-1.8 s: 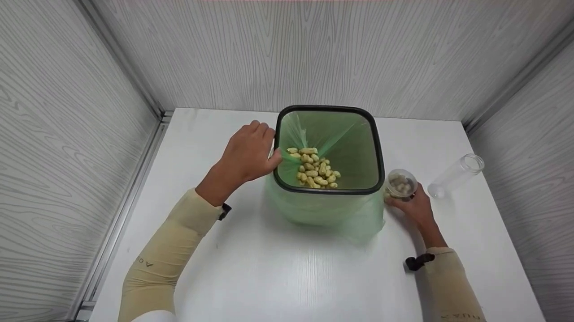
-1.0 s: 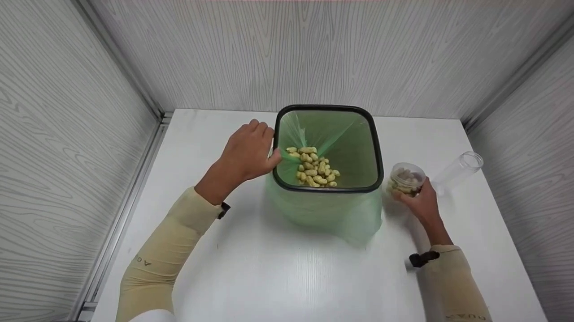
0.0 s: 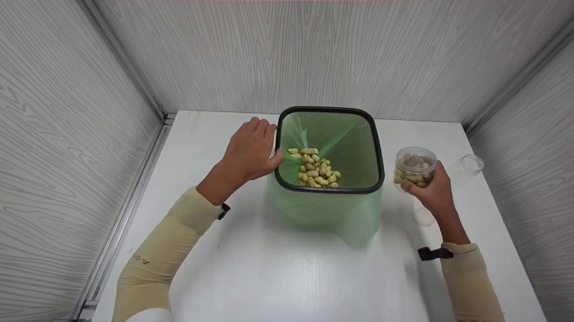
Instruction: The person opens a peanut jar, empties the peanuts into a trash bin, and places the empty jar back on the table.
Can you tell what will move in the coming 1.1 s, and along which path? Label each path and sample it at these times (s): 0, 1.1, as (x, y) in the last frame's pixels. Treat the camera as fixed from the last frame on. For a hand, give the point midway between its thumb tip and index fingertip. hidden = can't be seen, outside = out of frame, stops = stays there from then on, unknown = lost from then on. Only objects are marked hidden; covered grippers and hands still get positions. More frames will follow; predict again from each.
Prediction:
clear round jar lid: (416, 159) (421, 148)
left hand: (271, 134) (291, 133)

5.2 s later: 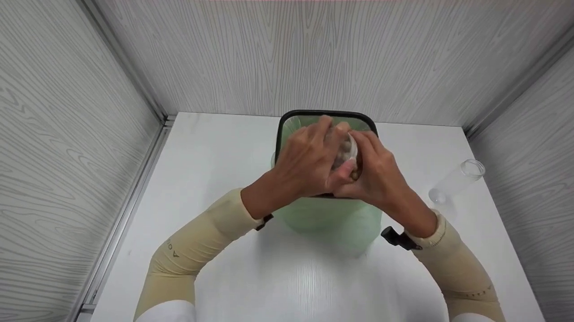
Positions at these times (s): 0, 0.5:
bunch of peanuts in shells: (346, 159) (340, 148)

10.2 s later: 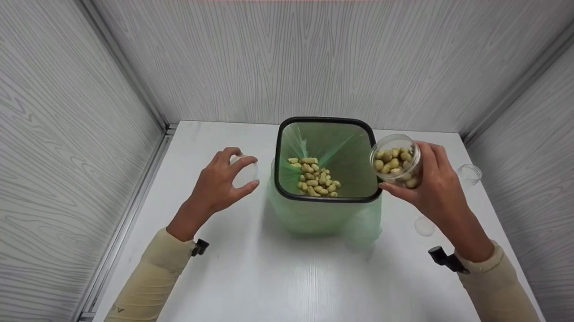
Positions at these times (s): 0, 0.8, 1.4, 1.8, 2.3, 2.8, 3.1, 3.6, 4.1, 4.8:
clear plastic jar: (398, 163) (410, 163) (416, 165) (417, 167) (416, 166) (415, 166) (415, 165) stops
clear round jar lid: (243, 173) (242, 203) (240, 213) (236, 217) stops
bunch of peanuts in shells: (395, 163) (408, 163) (413, 165) (415, 166) (414, 166) (412, 165) stops
left hand: (253, 167) (250, 197) (247, 208) (244, 214) (241, 219) (242, 219) (242, 215) (242, 199) (248, 185) (261, 165)
right hand: (394, 162) (405, 162) (412, 164) (412, 165) (411, 164) (410, 165) (411, 164) (409, 163) stops

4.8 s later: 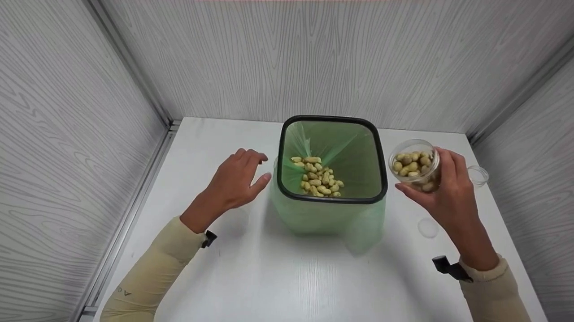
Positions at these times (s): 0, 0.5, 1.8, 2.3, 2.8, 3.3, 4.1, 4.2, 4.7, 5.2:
clear plastic jar: (416, 166) (416, 166) (404, 156) (399, 152) stops
bunch of peanuts in shells: (413, 166) (413, 165) (400, 154) (393, 150) (389, 151) (388, 152) (387, 154) (387, 154) (374, 157) (338, 179)
left hand: (263, 163) (271, 157) stops
right hand: (411, 165) (411, 165) (402, 153) (395, 148) (394, 146) (395, 146) (397, 147) (397, 146) stops

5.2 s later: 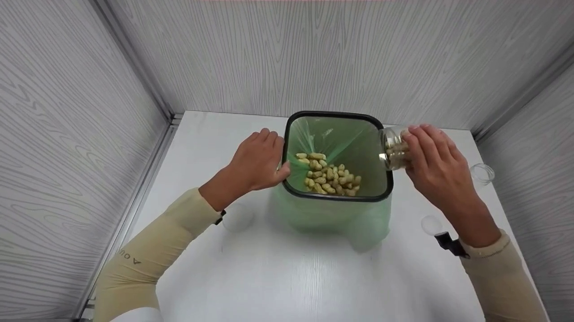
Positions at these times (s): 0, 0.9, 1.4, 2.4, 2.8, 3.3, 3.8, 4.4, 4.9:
clear plastic jar: (404, 148) (403, 147) (403, 147) (404, 147) (404, 145) (388, 150) (390, 149) (400, 148) (407, 149)
right hand: (403, 140) (400, 140) (401, 139) (404, 138) (401, 137) (391, 143) (393, 142) (401, 139) (411, 139)

